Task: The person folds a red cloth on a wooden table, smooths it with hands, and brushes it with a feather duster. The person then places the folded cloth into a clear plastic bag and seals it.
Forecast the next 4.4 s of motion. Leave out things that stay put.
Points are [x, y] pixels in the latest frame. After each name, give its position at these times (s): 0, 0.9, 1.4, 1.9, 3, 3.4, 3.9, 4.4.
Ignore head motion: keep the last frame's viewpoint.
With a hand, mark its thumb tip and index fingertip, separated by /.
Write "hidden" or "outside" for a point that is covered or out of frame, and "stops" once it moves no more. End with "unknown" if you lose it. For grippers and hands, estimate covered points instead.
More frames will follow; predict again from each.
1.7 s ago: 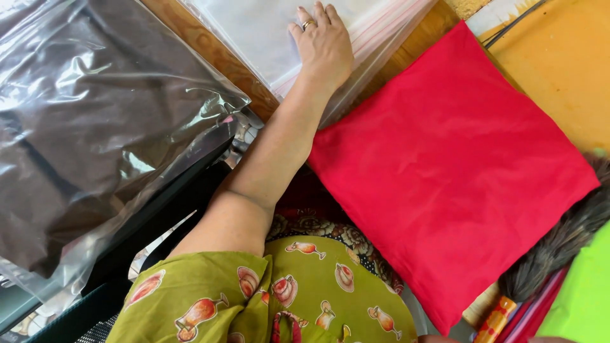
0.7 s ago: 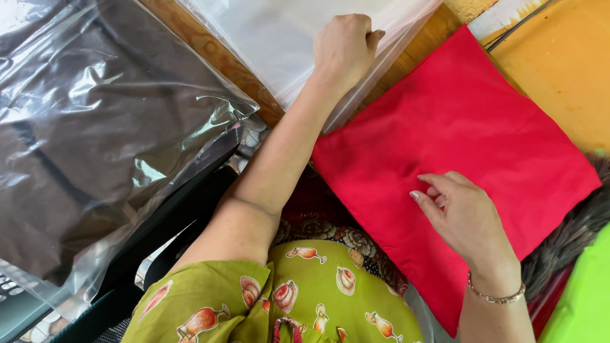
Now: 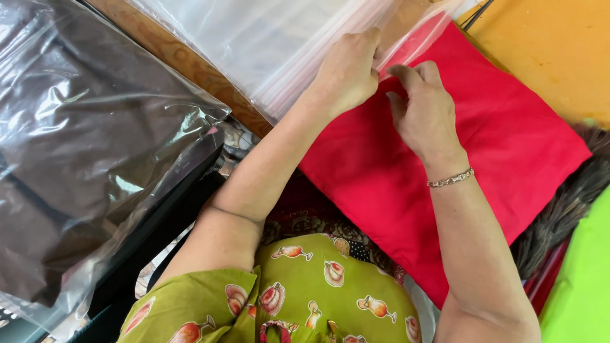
red cloth cushion: [472, 157] [447, 167] [436, 180] [431, 187] [492, 182] [485, 184] [506, 176] [504, 170]
clear plastic zip bag: [310, 33] [317, 45] [318, 49] [318, 55] [349, 78] [360, 78] [378, 86] [394, 95]
left hand: [360, 70]/[375, 61] [396, 148]/[375, 74] [389, 127]/[374, 68] [363, 90]/[363, 99] [389, 120]/[415, 79] [425, 96]/[479, 52] [441, 137]/[516, 109] [452, 158]/[537, 128]
right hand: [393, 96]/[388, 71] [471, 107]/[523, 96] [415, 211]/[445, 200] [412, 214]/[446, 161] [541, 189]/[510, 153] [517, 178]/[485, 161] [531, 165]/[521, 164] [506, 155]/[512, 136]

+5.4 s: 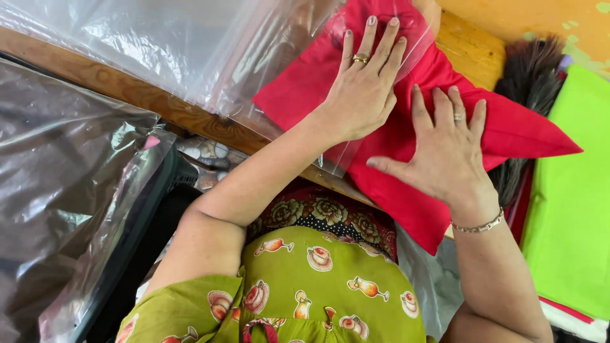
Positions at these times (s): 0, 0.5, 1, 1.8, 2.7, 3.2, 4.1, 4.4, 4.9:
red cloth cushion: [410, 110] [425, 100] [424, 108] [416, 111] [392, 116] [356, 73] [353, 81] [359, 82] [341, 64]
clear plastic zip bag: [305, 57] [321, 59] [326, 63] [323, 67] [324, 66] [328, 63] [353, 81] [359, 82] [349, 69]
left hand: [391, 88]/[404, 39] [420, 95]/[441, 49] [425, 91]/[417, 40] [440, 93]/[440, 33] [459, 67]/[445, 12] [471, 80]/[455, 35] [455, 104]/[456, 53] [461, 105]/[457, 52] [472, 99]/[477, 50]
right hand: [369, 159]/[419, 89] [441, 133]/[429, 118] [457, 125]/[519, 70] [434, 172]/[459, 121] [446, 152]/[463, 140] [452, 117]/[452, 98] [445, 118]/[466, 97] [424, 134]/[462, 93] [491, 87]/[492, 70]

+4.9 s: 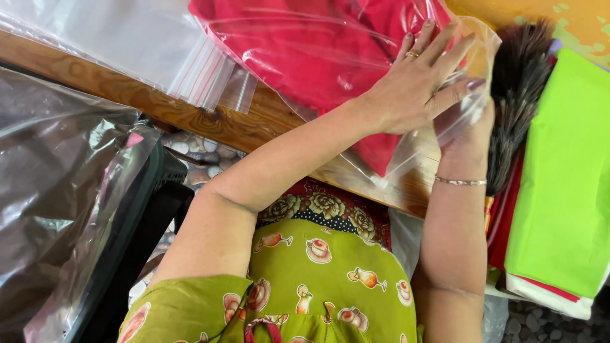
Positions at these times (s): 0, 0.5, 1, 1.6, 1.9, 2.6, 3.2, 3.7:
red cloth cushion: [334, 52] [405, 91] [428, 115] [386, 83] [398, 92] [356, 73] [347, 76] [349, 76]
clear plastic zip bag: [343, 57] [405, 91] [418, 110] [390, 88] [403, 95] [375, 83] [361, 81] [362, 82]
left hand: [471, 86]/[474, 35] [449, 85]/[439, 27] [430, 75]/[415, 20] [450, 99]/[449, 39] [455, 94]/[454, 27] [480, 122]/[489, 61] [421, 108]/[417, 48] [429, 121]/[431, 62]
right hand: [488, 73]/[488, 55] [454, 114]/[516, 95] [514, 154]/[520, 154] [448, 108]/[468, 69] [490, 109]/[507, 83] [532, 104]/[488, 64] [485, 126]/[449, 117] [437, 158]/[438, 142]

